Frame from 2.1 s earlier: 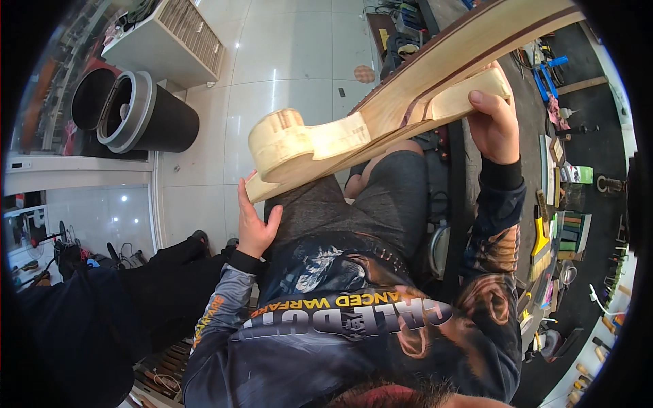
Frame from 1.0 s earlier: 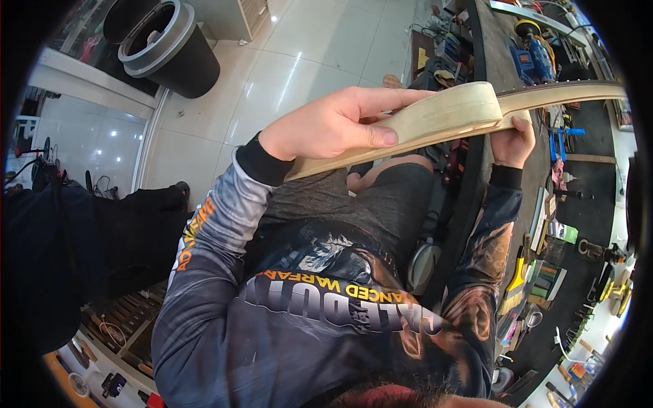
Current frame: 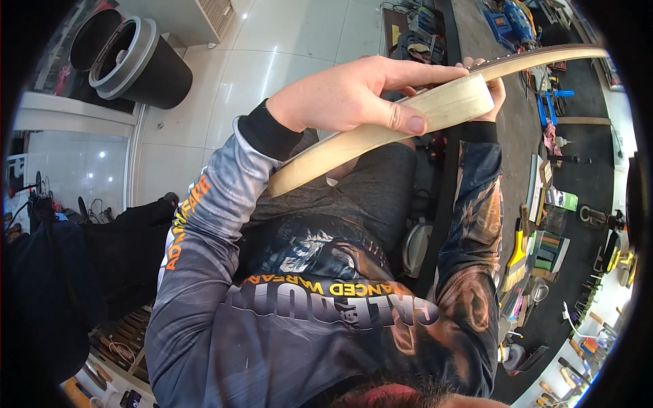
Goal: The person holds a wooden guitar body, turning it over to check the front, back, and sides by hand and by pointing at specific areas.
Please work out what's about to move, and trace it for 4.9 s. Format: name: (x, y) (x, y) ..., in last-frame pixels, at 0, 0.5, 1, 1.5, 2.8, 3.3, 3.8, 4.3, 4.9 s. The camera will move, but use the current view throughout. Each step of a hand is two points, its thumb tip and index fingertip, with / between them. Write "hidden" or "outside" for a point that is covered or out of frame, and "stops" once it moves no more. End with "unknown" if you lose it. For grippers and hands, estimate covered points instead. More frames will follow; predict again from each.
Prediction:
unfinished wooden electric guitar: (428, 112) (427, 117) (410, 112) (403, 117) (361, 80) (261, 68) (256, 68) (296, 66) (304, 66)
left hand: (431, 128)/(459, 75) (413, 143)/(462, 78) (379, 154)/(436, 80) (345, 160)/(379, 105) (285, 119)/(255, 68) (170, 23)/(183, 17) (177, 19)/(193, 12) outside outside
right hand: (488, 68)/(477, 57) (490, 72)/(475, 58) (490, 70)/(476, 56) (489, 74)/(477, 55) (494, 36)/(474, 28) (329, 126)/(372, 67) (350, 158)/(365, 108) (373, 67)/(354, 62) (363, 85)/(355, 70)

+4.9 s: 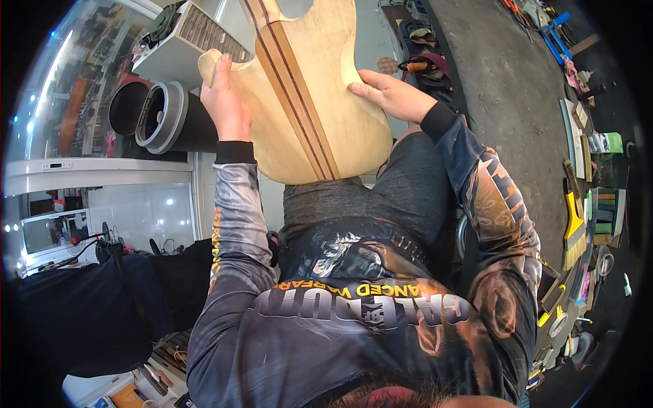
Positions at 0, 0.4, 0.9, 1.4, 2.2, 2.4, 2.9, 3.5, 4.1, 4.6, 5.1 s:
unfinished wooden electric guitar: (296, 92) (287, 95) (281, 95) (290, 93) (262, 112) (263, 114) (303, 102) (328, 84) (341, 79) (336, 82) (334, 79)
left hand: (224, 53)/(225, 52) (213, 62)/(215, 61) (208, 68)/(209, 66) (204, 81)/(207, 69) (181, 109)/(190, 90) (177, 118)/(191, 94) (263, 128)/(254, 107) (293, 121)/(265, 90) (285, 186)/(290, 168) (274, 147)/(257, 110) (282, 140)/(291, 98)
right hand: (350, 90)/(346, 78) (359, 76)/(350, 80) (367, 122)/(362, 90) (374, 125)/(372, 94) (345, 128)/(351, 111) (332, 122)/(329, 100) (347, 84)/(335, 66) (381, 78)/(365, 59) (397, 78)/(379, 57) (394, 79)/(376, 59) (391, 77)/(374, 59)

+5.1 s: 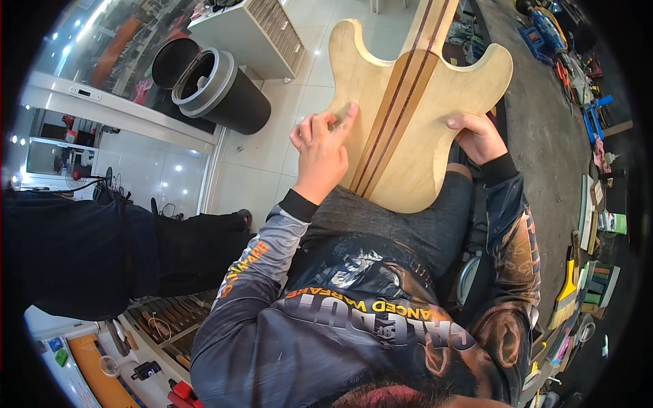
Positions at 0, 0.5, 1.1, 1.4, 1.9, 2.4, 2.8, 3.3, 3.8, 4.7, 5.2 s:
unfinished wooden electric guitar: (400, 102) (402, 104) (401, 102) (398, 102) (400, 102) (401, 103) (393, 101) (327, 105) (337, 102) (358, 101) (353, 99)
left hand: (332, 143)/(356, 105) (296, 178)/(320, 155) (321, 129)/(322, 84) (334, 105)/(336, 54) (334, 130)/(365, 98) (294, 162)/(318, 135) (278, 113)/(281, 88) (322, 8)/outside (272, 20)/outside (310, 10)/outside (306, 9)/outside
right hand: (452, 117)/(439, 95) (454, 116)/(440, 96) (452, 118)/(439, 95) (450, 117)/(437, 96) (451, 116)/(438, 97) (452, 117)/(438, 96) (444, 122)/(430, 98) (343, 230)/(352, 123) (397, 232)/(396, 221) (388, 237)/(388, 231) (389, 239)/(386, 234)

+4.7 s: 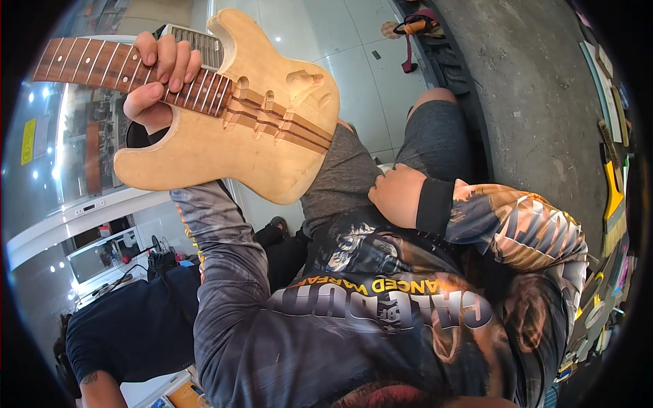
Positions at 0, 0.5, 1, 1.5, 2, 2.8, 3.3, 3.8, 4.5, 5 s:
unfinished wooden electric guitar: (253, 112) (251, 112) (242, 109) (209, 128) (141, 11) (309, 46) (320, 39) (342, 34) (339, 42) (340, 39)
left hand: (151, 87)/(148, 59) (151, 86)/(147, 61) (154, 82)/(151, 57) (164, 62)/(160, 40) unknown
right hand: (388, 202)/(387, 195) (390, 203)/(387, 197) (390, 195)/(390, 191) (345, 158)/(328, 129) (427, 120)/outside outside outside outside outside outside

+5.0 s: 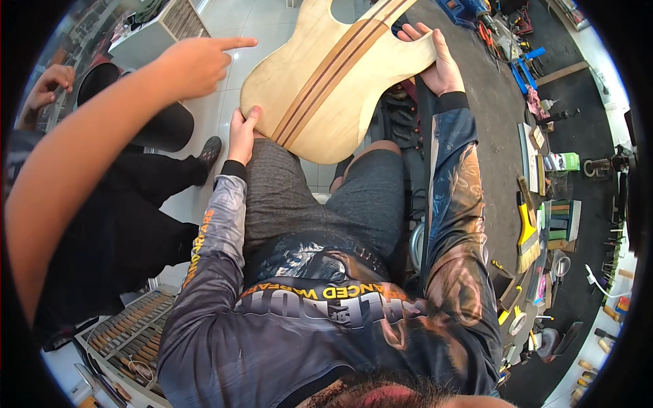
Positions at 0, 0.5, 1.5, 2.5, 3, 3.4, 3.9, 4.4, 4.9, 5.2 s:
left hand: (257, 103)/(257, 102) (257, 103)/(257, 102) (257, 103)/(256, 102) (308, 64)/(300, 31) (283, 97)/(292, 76) (245, 117)/(251, 96) (298, 79)/(304, 55) (290, 86)/(298, 62) (264, 29)/(250, 9) outside

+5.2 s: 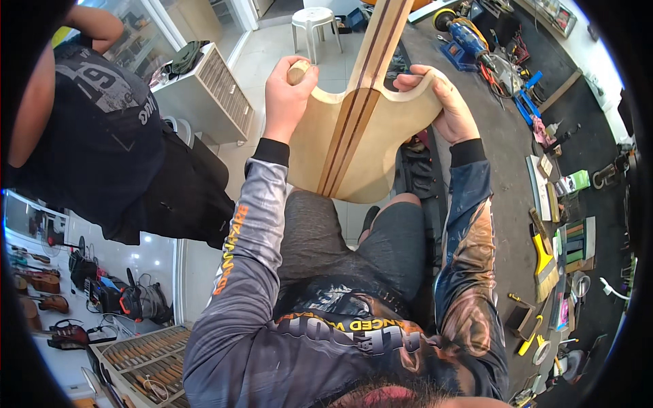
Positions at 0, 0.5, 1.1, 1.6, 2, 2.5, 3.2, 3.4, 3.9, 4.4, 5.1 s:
unfinished wooden electric guitar: (350, 128) (350, 122) (352, 123) (356, 123) (354, 124) (357, 122) (360, 122) (361, 122) (363, 120) (358, 117) (357, 120)
left hand: (317, 66)/(308, 56) (314, 90)/(306, 61) (327, 129)/(330, 106) (329, 99)/(324, 70) (323, 90)/(317, 59) (319, 102)/(324, 77) (341, 129)/(351, 104) (353, 133)/(366, 108) (405, 121)/(420, 96) (406, 124)/(418, 99) (393, 130)/(407, 104)

